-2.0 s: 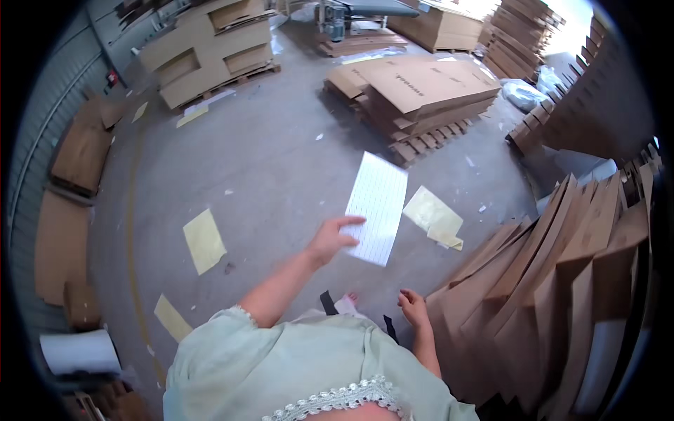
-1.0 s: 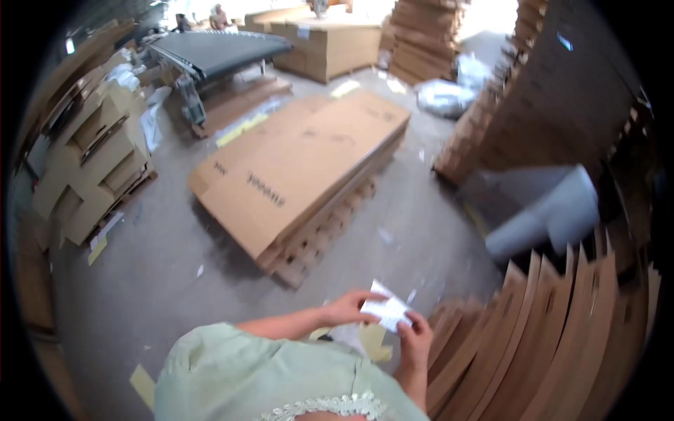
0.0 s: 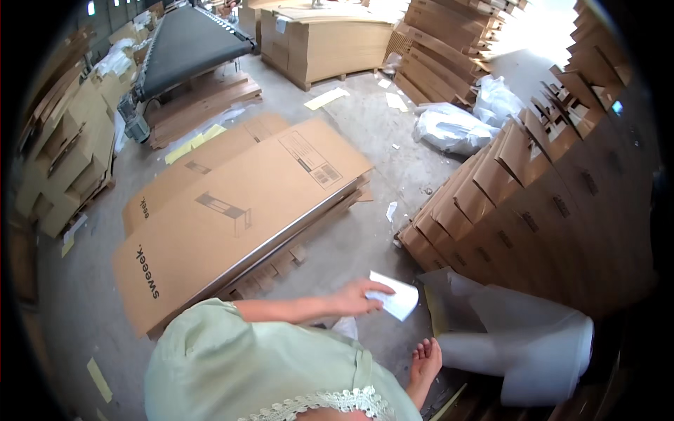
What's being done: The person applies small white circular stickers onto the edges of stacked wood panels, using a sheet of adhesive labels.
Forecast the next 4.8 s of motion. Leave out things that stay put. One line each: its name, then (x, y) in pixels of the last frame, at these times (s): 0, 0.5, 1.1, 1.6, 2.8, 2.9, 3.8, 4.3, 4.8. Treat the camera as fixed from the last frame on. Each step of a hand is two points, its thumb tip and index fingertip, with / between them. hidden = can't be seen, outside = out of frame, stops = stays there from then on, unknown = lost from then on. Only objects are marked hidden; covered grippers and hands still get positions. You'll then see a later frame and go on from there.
white sticker sheet: (393, 296) (364, 181) (396, 103) (400, 79) (330, 36) (327, 35) (287, 20) (264, 25) (267, 25)
left hand: (377, 303)/(389, 294) (365, 191)/(364, 182) (398, 105)/(397, 102) (402, 78)/(399, 79) (326, 36)/(326, 37) (323, 34)/(323, 36) (284, 19)/(285, 21) (261, 24)/(261, 26) (265, 24)/(264, 26)
right hand: (435, 341)/(432, 336) (432, 184)/(429, 183) (408, 107)/(403, 105) (406, 82)/(403, 81) (332, 36)/(331, 36) (329, 34)/(328, 35) (290, 19)/(289, 20) (297, 24)/(292, 29) (305, 25)/(302, 30)

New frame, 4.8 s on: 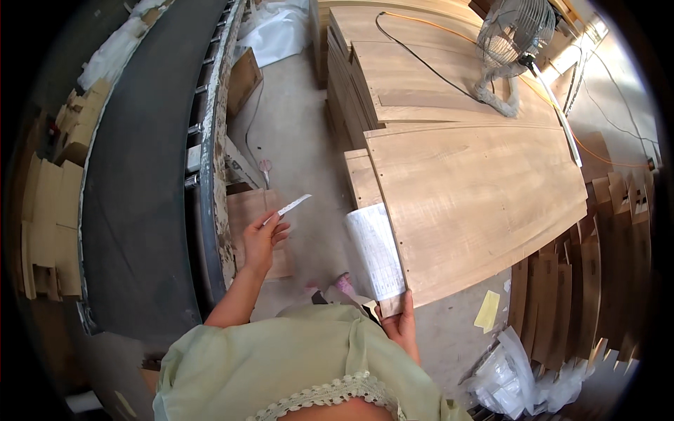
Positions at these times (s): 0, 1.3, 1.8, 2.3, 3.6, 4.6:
white sticker sheet: (288, 208) (286, 72) (313, 39) (352, 14) (378, 5) (374, 6)
long narrow wooden strip: (427, 101) (435, 106) (432, 116) (429, 156) (419, 306) (550, 254)
left hand: (275, 216)/(277, 211) (273, 75)/(275, 76) (298, 33)/(300, 36) (338, 2)/(344, 4) outside/(362, 1) outside/(358, 1)
right hand: (412, 292)/(398, 287) (414, 114)/(443, 121) (407, 114)/(433, 117) (359, 149)/(370, 167) (301, 208)/(297, 227) (431, 176)/(449, 186)

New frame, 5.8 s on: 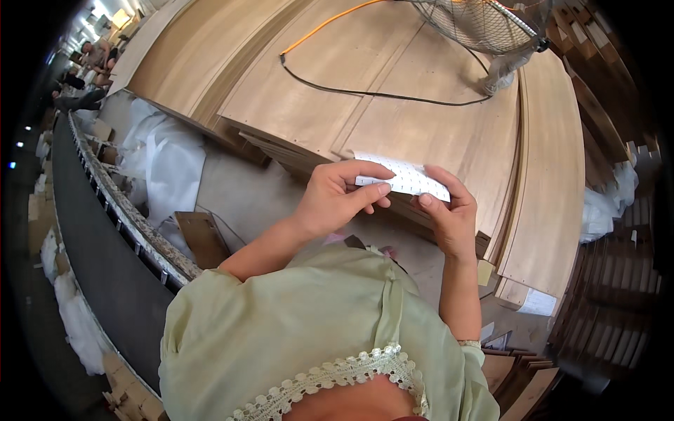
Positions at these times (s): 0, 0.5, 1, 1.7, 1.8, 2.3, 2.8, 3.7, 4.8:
white sticker sheet: (400, 177) (339, 189) (409, 241) (356, 211) (333, 199) (256, 157) (233, 150) (235, 162) (234, 163)
left hand: (384, 188)/(391, 174) (330, 229)/(352, 208) (342, 234)/(378, 223) (367, 191)/(381, 225) (347, 177)/(360, 215) (267, 129)/(279, 168) (247, 126)/(248, 164) (236, 147)/(241, 153) (235, 146)/(238, 152)
right hand: (420, 200)/(431, 164) (349, 233)/(346, 215) (360, 245)/(363, 235) (363, 229)/(362, 218) (340, 213)/(338, 204) (262, 171)/(262, 162) (235, 166)/(235, 158) (280, 140)/(283, 139) (291, 147)/(296, 152)

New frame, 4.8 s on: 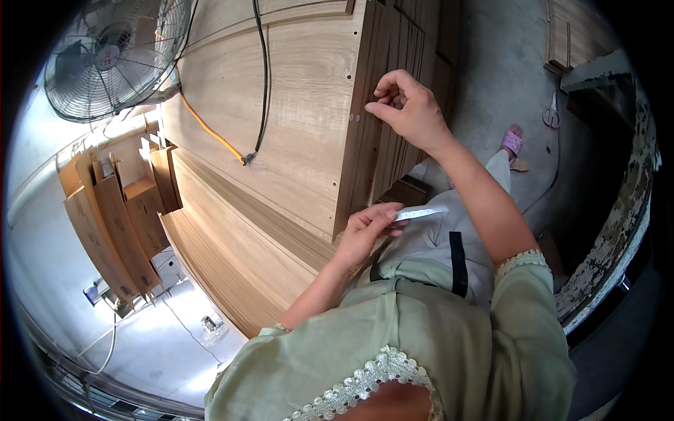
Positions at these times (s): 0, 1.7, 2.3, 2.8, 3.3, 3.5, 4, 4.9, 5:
white sticker sheet: (417, 213) (425, 203) (406, 200) (422, 202) (423, 200) (421, 199) (418, 198) (427, 181) (432, 178)
left hand: (388, 211)/(399, 206) (432, 206)/(440, 193) (401, 189)/(419, 190) (403, 200)/(415, 196) (403, 199)/(414, 194) (399, 199)/(411, 194) (396, 200)/(407, 196) (411, 185)/(422, 178) (413, 181)/(425, 172)
right hand: (375, 106)/(381, 95) (440, 208)/(440, 199) (428, 204)/(426, 201) (379, 128)/(376, 127) (381, 114)/(387, 108) (377, 127)/(379, 118) (381, 128)/(382, 117) (426, 180)/(425, 160) (437, 201)/(432, 176)

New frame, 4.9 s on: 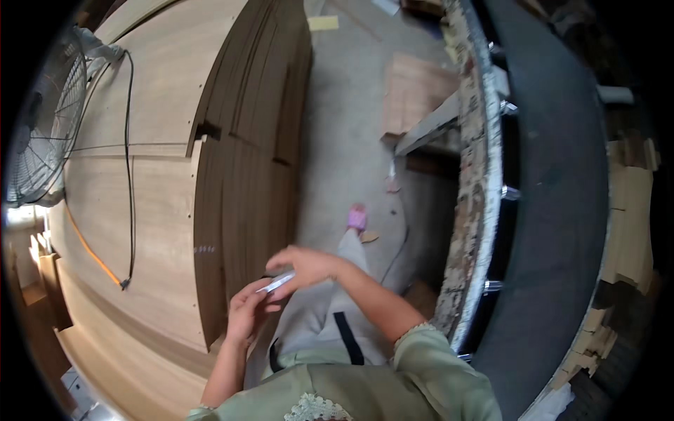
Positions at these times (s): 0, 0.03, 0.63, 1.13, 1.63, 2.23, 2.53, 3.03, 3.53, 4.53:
white sticker sheet: (276, 283) (279, 281) (296, 267) (290, 256) (276, 269) (284, 291) (286, 288) (295, 266) (298, 268) (311, 278)
left hand: (263, 290)/(272, 281) (264, 286)/(273, 277) (284, 275)/(284, 259) (286, 260)/(294, 246) (274, 275)/(287, 256) (270, 297)/(278, 287) (271, 293)/(279, 284) (279, 284)/(278, 270) (298, 284)/(299, 275) (310, 287)/(309, 275)
right hand: (274, 283)/(271, 266) (287, 298)/(279, 278) (316, 272)/(311, 260) (292, 256)/(287, 248) (284, 273)/(283, 268) (231, 243)/(229, 238) (235, 220)/(240, 220) (314, 244)/(304, 249) (324, 279)/(318, 261) (322, 276)/(320, 271)

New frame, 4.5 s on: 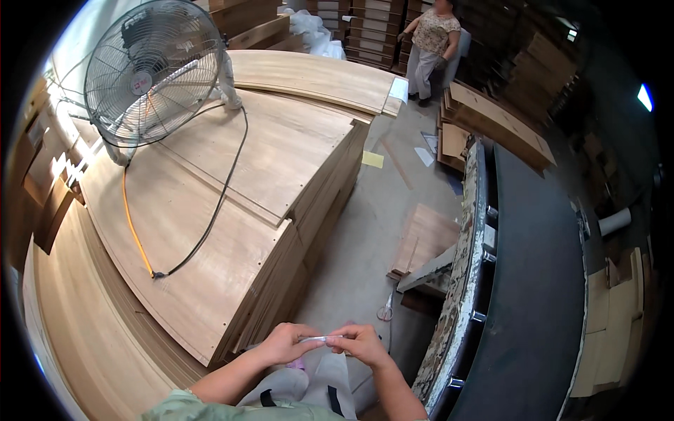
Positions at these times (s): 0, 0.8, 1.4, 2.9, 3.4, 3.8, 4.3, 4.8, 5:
white sticker sheet: (321, 339) (293, 346) (288, 356) (271, 372) (271, 373) (274, 373) (282, 362) (362, 294) (364, 276)
left hand: (319, 344)/(320, 337) (301, 324)/(302, 322) (293, 338)/(295, 342) (271, 356)/(269, 359) (269, 358)/(269, 360) (273, 358)/(272, 360) (284, 350)/(283, 352) (356, 291)/(356, 291) (348, 265)/(337, 252)
right hand: (331, 339)/(328, 337) (321, 313)/(319, 308) (306, 337)/(305, 335) (264, 300)/(266, 296) (265, 296)/(273, 289) (267, 294)/(270, 286) (283, 284)/(293, 286) (356, 303)/(352, 292) (369, 278)/(368, 270)

